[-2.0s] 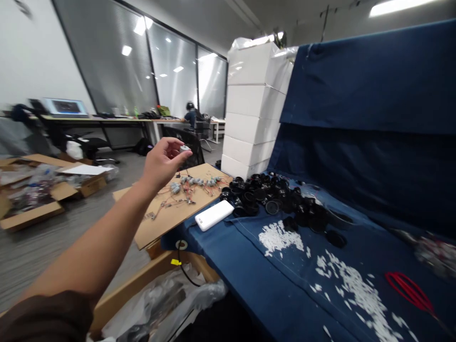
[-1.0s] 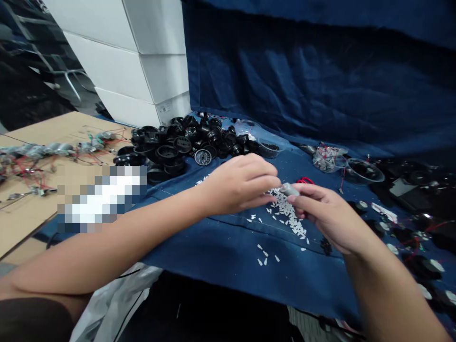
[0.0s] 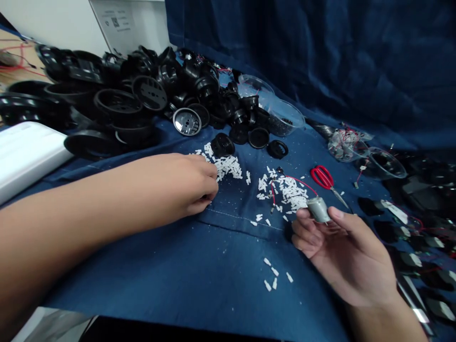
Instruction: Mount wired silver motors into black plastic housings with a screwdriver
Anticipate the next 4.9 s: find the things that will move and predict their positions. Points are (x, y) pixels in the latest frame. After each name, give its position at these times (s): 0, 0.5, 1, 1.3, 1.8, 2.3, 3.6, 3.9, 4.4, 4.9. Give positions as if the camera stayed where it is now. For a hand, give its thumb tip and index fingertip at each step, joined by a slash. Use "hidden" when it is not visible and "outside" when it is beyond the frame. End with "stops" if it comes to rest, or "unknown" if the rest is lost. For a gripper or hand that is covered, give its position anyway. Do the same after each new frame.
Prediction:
silver wired motor: (318, 210) (297, 226) (287, 238) (267, 251) (264, 253) (262, 255) (266, 258) (267, 261) (267, 266) (266, 265)
left hand: (208, 201)/(202, 207) (230, 239)/(225, 247) (243, 246)/(250, 253) (244, 253)/(248, 243) (239, 252)/(244, 244) (239, 251)/(239, 248) (269, 263)/(264, 236) (265, 266)/(266, 234) (264, 273)/(279, 256) (265, 272)/(272, 252)
right hand: (330, 207)/(305, 216) (296, 239)/(287, 225) (282, 247)/(275, 231) (261, 266)/(257, 247) (258, 265)/(255, 247) (255, 268)/(252, 251) (262, 265)/(258, 259) (262, 268)/(263, 264) (255, 266)/(261, 263) (251, 259)/(267, 266)

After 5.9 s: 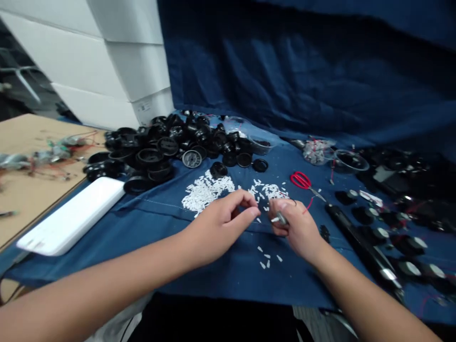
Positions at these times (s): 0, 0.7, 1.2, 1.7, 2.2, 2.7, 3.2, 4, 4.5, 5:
silver wired motor: (281, 219) (290, 193) (288, 191) (276, 199) (270, 204) (267, 209) hidden hidden hidden hidden
black plastic housing: (219, 170) (223, 163) (239, 168) (243, 193) (249, 202) (251, 210) (251, 204) (280, 237) (277, 235) (282, 199)
small white plastic shaft tip: (274, 220) (272, 201) (271, 188) (259, 196) (256, 197) (254, 199) (250, 201) (277, 231) (273, 231) hidden
left hand: (261, 211)/(260, 213) (236, 183)/(239, 178) (247, 158)/(251, 164) (252, 184)/(258, 182) (251, 184)/(264, 192) (253, 189)/(265, 195) (280, 217)/(272, 169) (302, 268)/(303, 216) (293, 266)/(306, 218) (284, 210)/(297, 195)
right hand: (274, 203)/(282, 223) (291, 191)/(288, 189) (292, 195)/(287, 186) (277, 208)/(279, 198) (271, 212)/(274, 201) (267, 217)/(270, 209) (270, 214)/(269, 219) (274, 234)/(276, 238) (267, 236)/(273, 235) (375, 243)/(370, 233)

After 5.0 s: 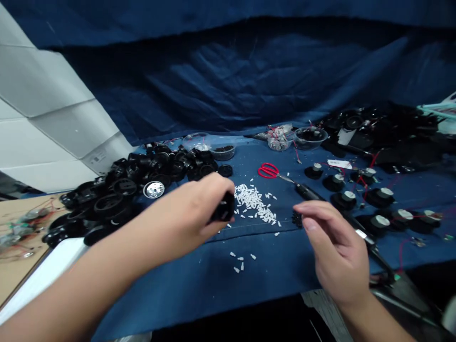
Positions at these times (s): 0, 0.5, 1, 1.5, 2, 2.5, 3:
black plastic housing: (224, 206) (256, 229) (261, 233) stops
black electric screwdriver: (356, 231) (356, 231) (356, 231) (350, 219) (421, 242) (398, 234) (396, 236)
left hand: (225, 217)/(232, 198) (254, 244)/(268, 218) (262, 256)/(281, 218) (322, 208)/(337, 207) (369, 223)/(386, 218) (293, 207)/(297, 205) (291, 205)/(295, 208)
right hand: (308, 220)/(299, 213) (333, 243)/(327, 241) (338, 243)/(333, 242) (354, 247)/(342, 238) (397, 232)/(392, 217) (401, 229)/(392, 219) (407, 232)/(395, 218)

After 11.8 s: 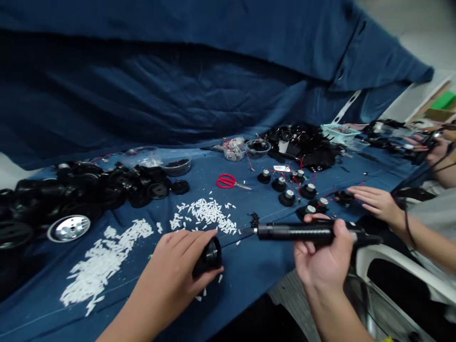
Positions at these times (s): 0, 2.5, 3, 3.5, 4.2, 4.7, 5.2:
black electric screwdriver: (311, 232) hidden hidden (272, 225) stops
silver wired motor: hidden hidden hidden hidden (168, 242) (176, 265) (156, 306)

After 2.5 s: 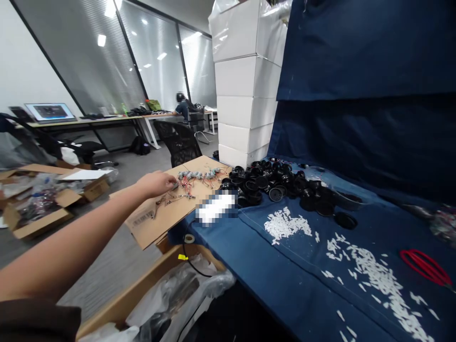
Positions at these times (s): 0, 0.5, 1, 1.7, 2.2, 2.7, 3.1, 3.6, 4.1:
silver wired motor: hidden (175, 183) (222, 178) (380, 253) (359, 270) (332, 276) (315, 293) (315, 295) (314, 297)
left hand: (178, 186)/(176, 182) (183, 181)/(179, 179) (222, 183)/(224, 166) (303, 224)/(297, 223) (279, 239)/(275, 242) (306, 286)/(306, 285) (306, 297)/(304, 299) stops

